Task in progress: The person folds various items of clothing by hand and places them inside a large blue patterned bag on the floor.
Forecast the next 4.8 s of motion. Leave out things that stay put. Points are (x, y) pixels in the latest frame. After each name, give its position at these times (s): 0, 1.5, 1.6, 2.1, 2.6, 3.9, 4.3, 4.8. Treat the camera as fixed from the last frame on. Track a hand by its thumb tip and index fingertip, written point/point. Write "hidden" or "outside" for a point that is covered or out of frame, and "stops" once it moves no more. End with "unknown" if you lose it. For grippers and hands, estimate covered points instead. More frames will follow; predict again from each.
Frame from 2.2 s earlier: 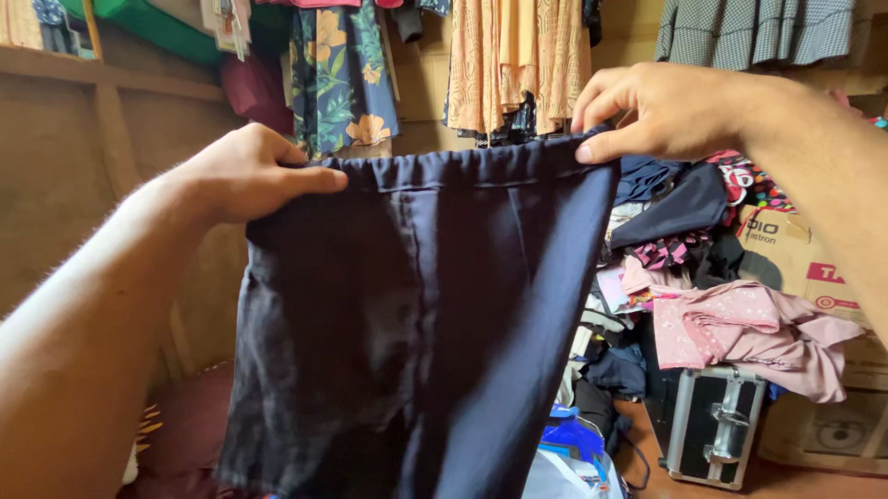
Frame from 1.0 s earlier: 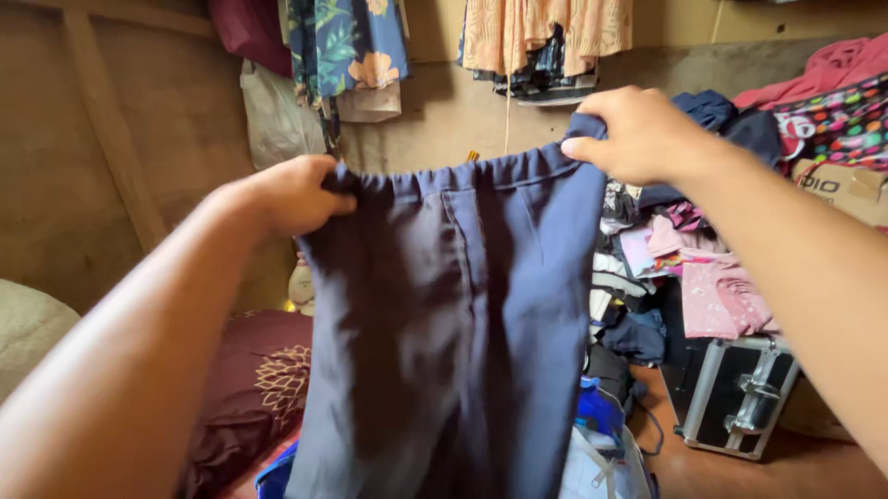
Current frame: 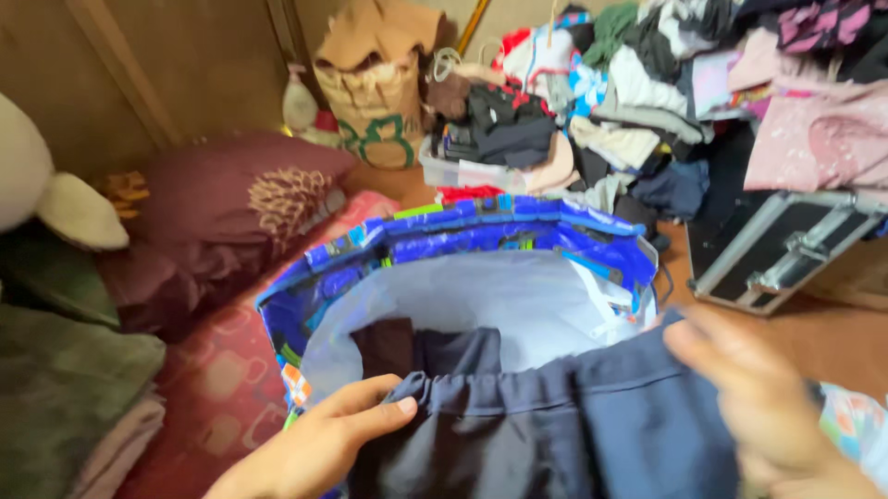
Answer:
navy trousers: (541, 423) (488, 479) (486, 478) (497, 478) outside (489, 435) (482, 419) (495, 426)
left hand: (414, 440)/(414, 401) outside outside outside/(422, 498) outside outside outside/(489, 450) (484, 496)/(491, 473)
right hand: (687, 341)/(661, 319) outside outside outside outside/(612, 498) outside/(489, 459) (522, 498)/(490, 449) outside/(491, 444)

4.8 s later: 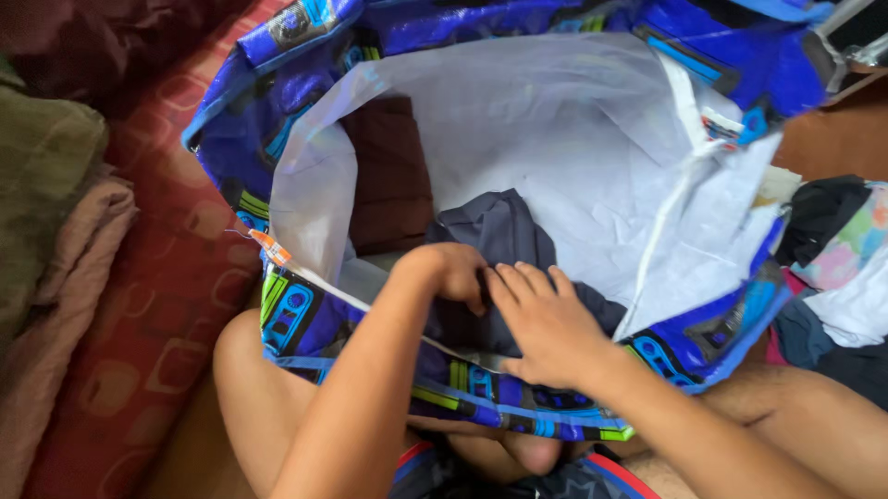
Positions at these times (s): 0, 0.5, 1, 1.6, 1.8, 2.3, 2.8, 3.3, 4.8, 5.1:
navy trousers: (497, 243) (481, 263) (464, 249) (423, 160) (408, 146) (421, 115) (466, 352) stops
white garment with yellow stars: (777, 184) (777, 184) (777, 184) (777, 184) (777, 184) (777, 184) (777, 184) (777, 184) outside (572, 105)
large blue patterned bag: (506, 208) (506, 208) (506, 208) (506, 208) (488, 172) (479, 169) (480, 224) stops
left hand: (476, 320)/(485, 291) (435, 295)/(418, 305) (468, 250)/(450, 220) (310, 219)/(203, 154) (276, 247)/(251, 231) (273, 231)/(258, 189) (615, 270)/(625, 184) outside outside (671, 77)/outside
right hand: (510, 362)/(491, 272) (496, 299)/(482, 269) (526, 273)/(516, 229) (448, 159)/(467, 141) (420, 162)/(443, 116) (384, 175)/(397, 135) (551, 187)/(556, 120) outside unknown

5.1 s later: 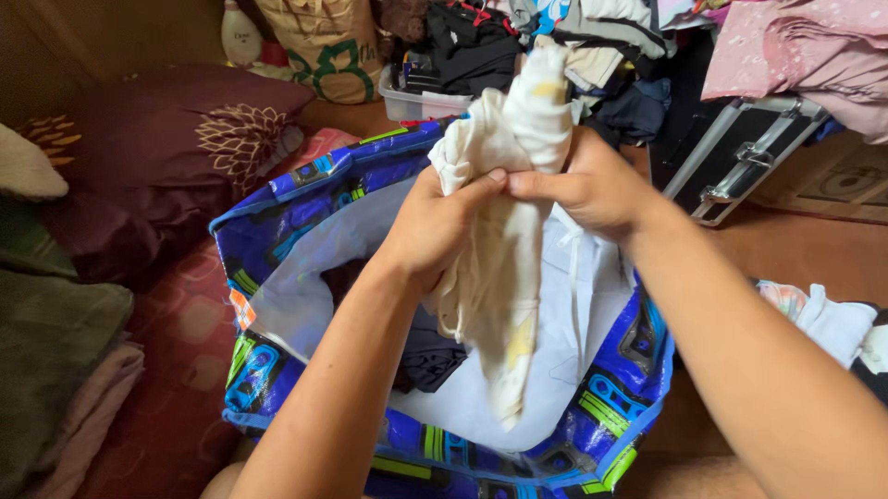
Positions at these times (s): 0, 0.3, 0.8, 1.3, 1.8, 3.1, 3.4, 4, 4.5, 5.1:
white garment with yellow stars: (502, 222) (474, 205) (404, 257) (413, 298) (402, 300) (422, 328) (432, 331) (440, 344) (435, 345) (413, 325)
left hand: (504, 180)/(510, 147) (422, 227)/(438, 217) (353, 183)/(353, 167) (448, 377)/(434, 364) (457, 409)/(453, 366) (452, 431)/(440, 395) (454, 442)/(438, 419) (438, 442)/(427, 422) (445, 468)/(439, 436) (435, 441)/(427, 383)
right hand: (511, 186)/(496, 143) (533, 174)/(528, 141) (488, 241)/(535, 198) (478, 323)/(477, 308) (484, 366)/(446, 317) (511, 395)/(496, 377) (517, 388)/(504, 360) (533, 390)/(515, 362) (537, 400)/(512, 374) (515, 382)/(477, 332)

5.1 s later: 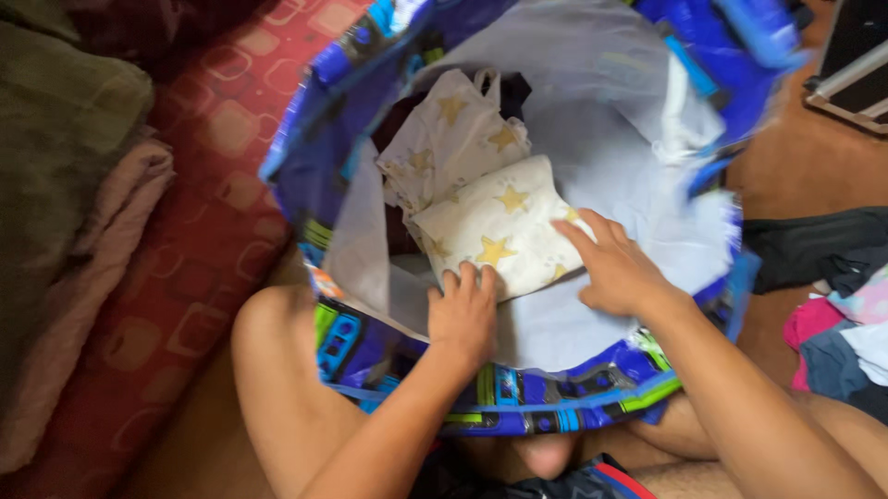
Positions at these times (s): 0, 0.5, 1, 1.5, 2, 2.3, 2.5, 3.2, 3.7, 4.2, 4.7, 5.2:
white garment with yellow stars: (479, 194) (521, 224) (544, 249) (524, 237) (615, 133) (572, 149) (569, 156) (576, 178) (564, 192) stops
plain white garment: (870, 349) (870, 349) (870, 349) (870, 349) (870, 349) (870, 349) (870, 349) (870, 349) (870, 349) outside outside (559, 170)
left hand: (483, 333)/(485, 270) (504, 323)/(494, 321) (469, 238)/(447, 214) (477, 244)/(450, 224) (601, 63)/outside (544, 168)/(550, 120) (537, 175)/(534, 125) (533, 170)/(522, 130) (574, 153)/(552, 128) (736, 299)/(770, 248) (672, 288)/(687, 235) (378, 178)/(378, 160)
right hand: (588, 290)/(559, 222) (643, 256)/(639, 239) (603, 192)/(608, 162) (567, 231)/(561, 219) (588, 189)/(611, 178) (552, 198)/(592, 164) (539, 185)/(564, 150) (532, 168)/(551, 133) (571, 185)/(562, 131) outside outside (587, 171)/(645, 86)

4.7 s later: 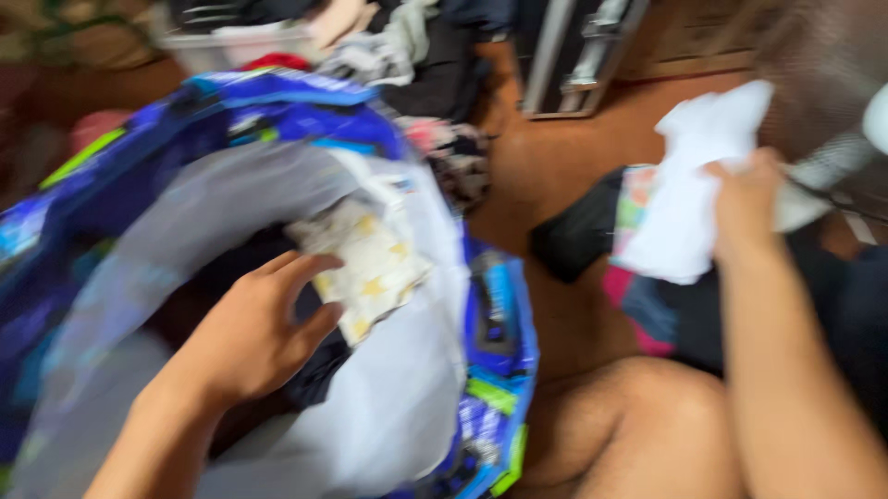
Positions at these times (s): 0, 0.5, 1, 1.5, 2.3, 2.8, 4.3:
plain white garment: (690, 180) (192, 274) (137, 312) (166, 398) (202, 335) stops
black garment with pastel floral band: (633, 211) (633, 211) (633, 211) (633, 211) (633, 211) (626, 225) (243, 130)
large blue patterned bag: (264, 298) (302, 310) (326, 276) (312, 290) (248, 312) stops
left hand: (341, 310)/(340, 261) (107, 371)/(111, 353) (81, 322)/(65, 290) (107, 298)/(101, 281) (481, 158)/(484, 122) (553, 175)/(553, 120) (137, 164)/(99, 112)
right hand: (694, 171)/(718, 155) (222, 262)/(225, 178) (157, 385)/(154, 329) (162, 422)/(122, 371) (548, 170)/(562, 105) (606, 223)/(657, 166) unknown

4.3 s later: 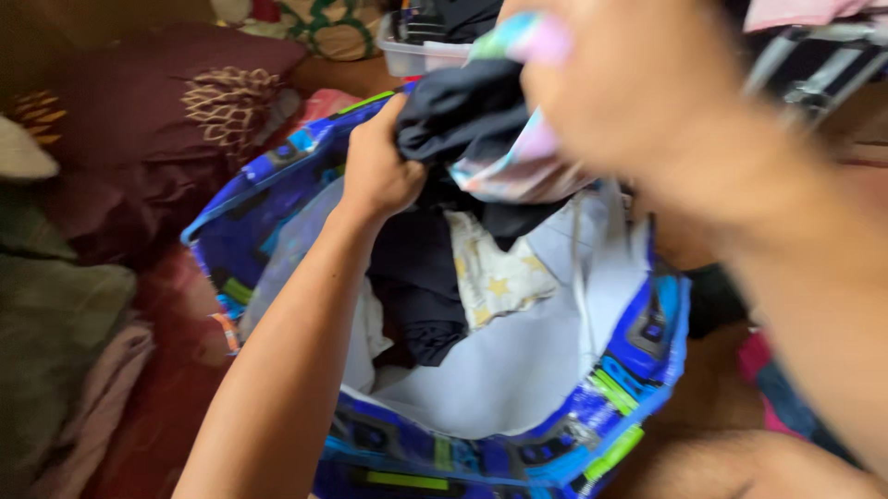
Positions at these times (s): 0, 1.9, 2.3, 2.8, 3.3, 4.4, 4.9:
black garment with pastel floral band: (486, 132) (483, 269) stops
small black garment: (715, 298) (715, 298) (737, 304) (778, 236) (461, 167) (519, 250) (578, 264)
left hand: (428, 143)/(424, 100) (743, 120)/(733, 110) (795, 198)/(783, 186) (742, 185)/(708, 163) (462, 90)/(468, 74) (472, 227)/(460, 208) (738, 128)/(724, 123)

